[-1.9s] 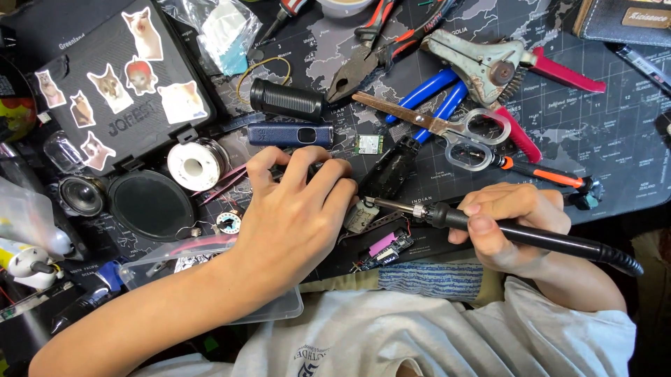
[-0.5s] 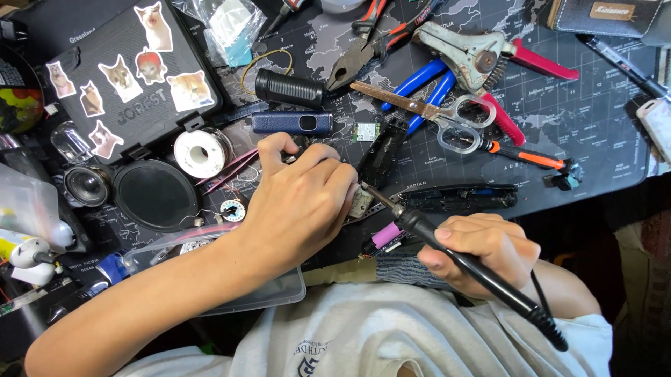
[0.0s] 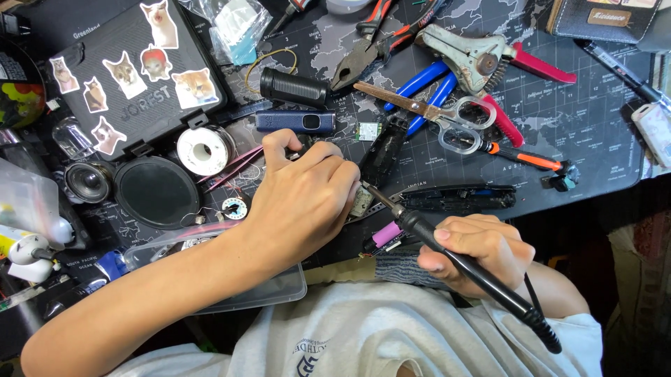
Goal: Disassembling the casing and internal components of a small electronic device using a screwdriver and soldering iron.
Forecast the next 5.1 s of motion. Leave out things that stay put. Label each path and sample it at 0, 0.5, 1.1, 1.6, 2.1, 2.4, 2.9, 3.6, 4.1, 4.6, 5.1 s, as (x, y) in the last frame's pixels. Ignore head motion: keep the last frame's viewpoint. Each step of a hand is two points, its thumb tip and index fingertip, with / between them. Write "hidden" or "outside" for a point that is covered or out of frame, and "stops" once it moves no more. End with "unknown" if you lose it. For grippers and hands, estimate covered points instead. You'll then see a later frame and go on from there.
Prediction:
black soldering iron: (463, 263) (462, 266) (458, 267) (459, 261) (503, 225) (486, 215) (479, 211) (476, 201) (481, 195) (484, 198) (485, 198)
left hand: (347, 175)/(338, 189) (347, 174)/(337, 190) (348, 174)/(336, 190) (346, 171)/(338, 188) (339, 176)/(338, 186) (329, 175)/(338, 185) (332, 171)/(342, 188) (333, 169)/(342, 186) (339, 166)/(343, 184) stops
right hand: (429, 263)/(443, 240) (421, 270)/(443, 240) (413, 269)/(439, 243) (411, 268)/(436, 236) (483, 228)/(481, 208) (463, 224)/(460, 209) (459, 223)/(456, 210) (461, 212)/(453, 200) (461, 201)/(455, 189) stops

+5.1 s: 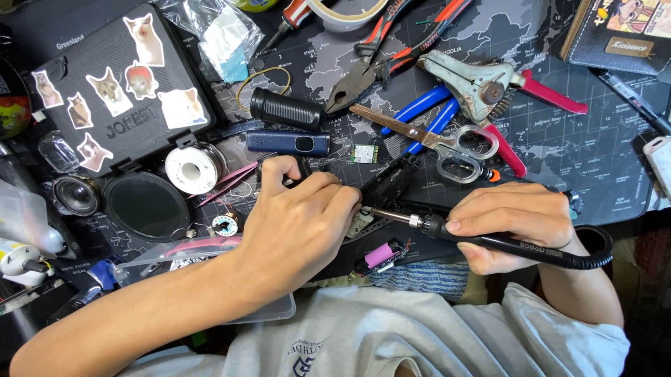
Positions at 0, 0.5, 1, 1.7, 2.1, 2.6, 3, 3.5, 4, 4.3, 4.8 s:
black soldering iron: (482, 238) (482, 235) (480, 234) (482, 236) (531, 269) (535, 244) (454, 184) (481, 233) (476, 247) (473, 234) (493, 250)
black device body with silver motor: (382, 193) (382, 193) (382, 193) (382, 193) (382, 193) (382, 193) (386, 201) (396, 225) (394, 233) (392, 226) (383, 219)
short black wire: hidden hidden hidden hidden hidden (321, 328) hidden hidden hidden hidden (372, 291)
left hand: (335, 191)/(337, 209) (339, 192)/(339, 209) (342, 191)/(340, 210) (340, 190)/(347, 211) (350, 249)/(344, 246) (314, 326)/(319, 321) (363, 257)/(363, 250) (346, 248)/(351, 243) (348, 245)/(350, 239) (349, 247)/(347, 242) (364, 297)/(364, 288)
right hand: (458, 241)/(453, 229) (460, 240)/(456, 226) (458, 238)/(452, 225) (457, 241)/(451, 230) (522, 289)/(511, 263) (528, 261)/(530, 249) (425, 218)/(436, 209) (450, 257)/(447, 225) (457, 269)/(448, 251) (455, 263)/(446, 231) (445, 257)/(463, 266)

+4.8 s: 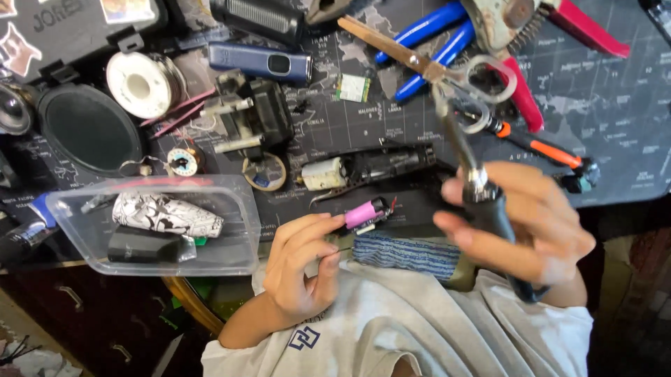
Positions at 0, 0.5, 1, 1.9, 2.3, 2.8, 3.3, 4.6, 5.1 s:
black soldering iron: (488, 209) (408, 292) (419, 306) (347, 324) (341, 326) (352, 328) (381, 311) (278, 318) (522, 341)
clear plastic container with casing parts: (159, 224) (159, 224) (159, 224) (159, 224) (159, 224) (159, 224) (159, 224) (188, 237) (432, 190)
short black wire: (342, 249) hidden hidden (319, 333) (303, 330) hidden hidden (41, 376) hidden
left hand: (330, 255)/(333, 247) (357, 301)/(359, 288) (353, 318)/(355, 305) (309, 344)/(312, 328) (296, 341)/(302, 325) (314, 318)/(317, 313) (332, 325)/(338, 312) outside/(41, 375) (113, 171)/(102, 171)
right hand: (430, 216)/(449, 224) (383, 292)/(404, 319) (386, 313)/(408, 331) (324, 324)/(334, 350) (316, 325)/(326, 355) (356, 362)/(349, 346) (369, 326)/(370, 332) (265, 313)/(270, 340) (464, 299)/(484, 352)

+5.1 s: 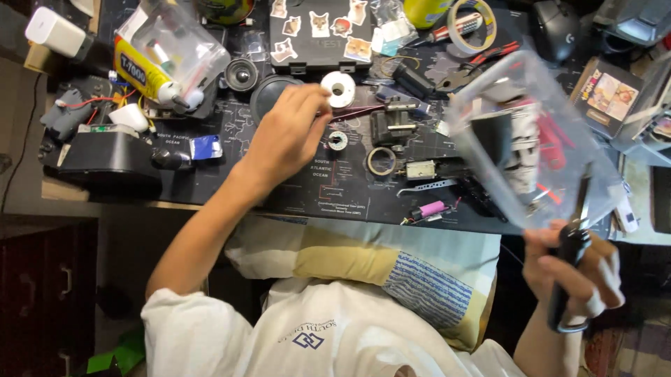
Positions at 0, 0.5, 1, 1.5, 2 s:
black soldering iron: (571, 246) (566, 207) (564, 217) (420, 223) (419, 213)
clear plastic container with casing parts: (529, 141) (545, 122) (539, 123) (536, 114) (536, 114)
small round white circuit board with wired knob: (337, 140) (337, 140) (337, 140) (356, 126) (355, 121)
left hand: (325, 116)/(323, 112) (291, 146)/(290, 150) (309, 151)/(313, 157) (337, 147)/(335, 149) (332, 164)/(331, 164)
right hand: (529, 233)/(547, 264) (541, 195)/(550, 214) (525, 215)/(541, 223) (433, 234)/(427, 222) (433, 217)/(427, 212)

